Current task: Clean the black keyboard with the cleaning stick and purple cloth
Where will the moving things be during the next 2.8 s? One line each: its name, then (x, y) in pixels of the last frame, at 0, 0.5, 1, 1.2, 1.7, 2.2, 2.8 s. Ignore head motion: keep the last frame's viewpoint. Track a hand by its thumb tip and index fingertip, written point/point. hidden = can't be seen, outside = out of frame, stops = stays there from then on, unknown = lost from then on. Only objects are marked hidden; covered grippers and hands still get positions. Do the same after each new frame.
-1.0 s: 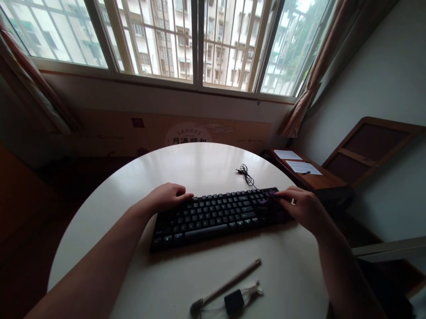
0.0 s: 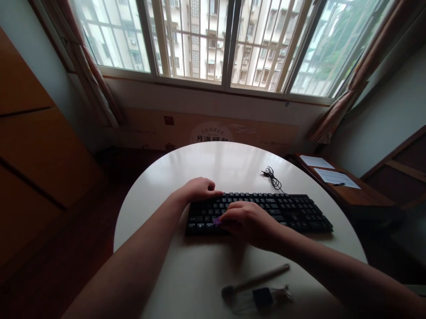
purple cloth: (218, 222) (212, 230) (208, 229) (206, 228) (192, 231) (198, 229) (188, 227)
right hand: (224, 226)/(219, 224) (216, 233)/(215, 235) (214, 229)/(219, 236) (213, 230)/(217, 237) (201, 231)/(206, 236) (207, 232)/(209, 236) (193, 232)/(195, 235)

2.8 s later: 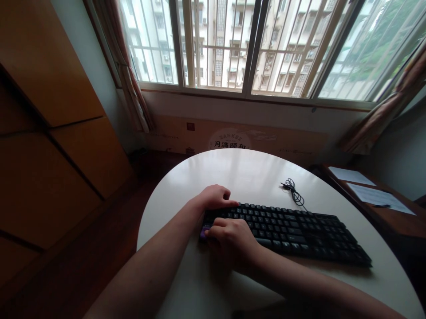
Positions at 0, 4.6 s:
purple cloth: (204, 233) outside
left hand: (240, 205)/(225, 205) (229, 182)/(224, 193)
right hand: (208, 239)/(210, 242) outside

